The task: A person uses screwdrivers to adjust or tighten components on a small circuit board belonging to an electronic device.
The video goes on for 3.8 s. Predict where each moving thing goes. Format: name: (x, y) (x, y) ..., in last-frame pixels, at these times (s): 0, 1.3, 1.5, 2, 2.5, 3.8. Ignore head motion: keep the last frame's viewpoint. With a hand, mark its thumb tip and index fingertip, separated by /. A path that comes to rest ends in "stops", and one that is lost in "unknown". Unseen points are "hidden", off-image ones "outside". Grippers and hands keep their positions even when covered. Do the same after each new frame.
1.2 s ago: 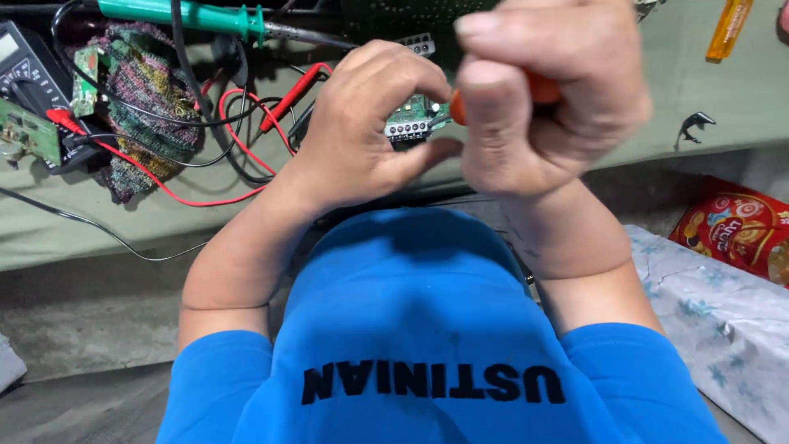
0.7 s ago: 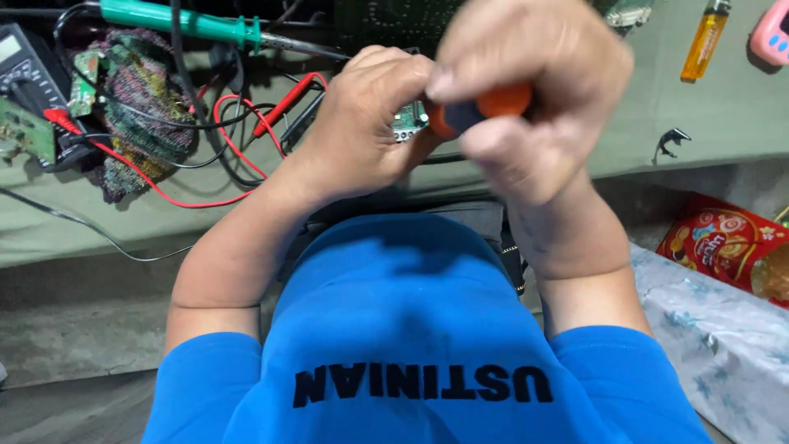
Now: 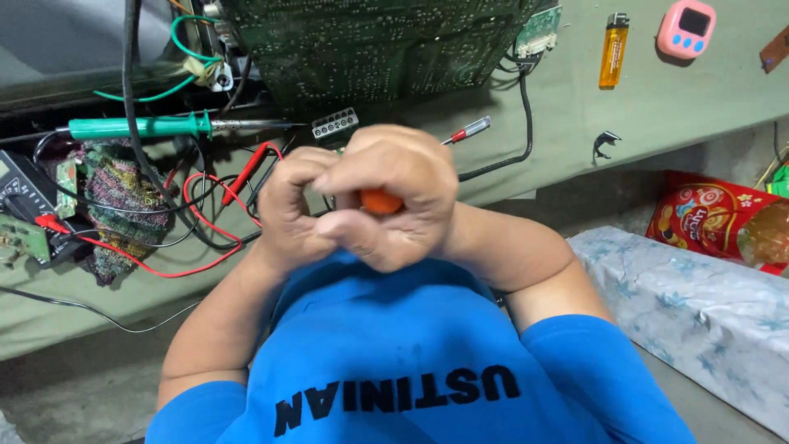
orange and dark blue screwdriver: (376, 200) (349, 201) (344, 212) (373, 208) (387, 189) (363, 162)
left hand: (341, 237)/(330, 181) (303, 144)/(306, 131) (379, 242)/(383, 194) (368, 204)/(394, 199) (406, 211)/(399, 165) (366, 191)/(377, 150)
right hand: (323, 226)/(319, 183) (393, 246)/(389, 243) (379, 263)/(391, 245) (367, 296)/(311, 229) (357, 225)/(363, 179) (349, 200)/(362, 122)

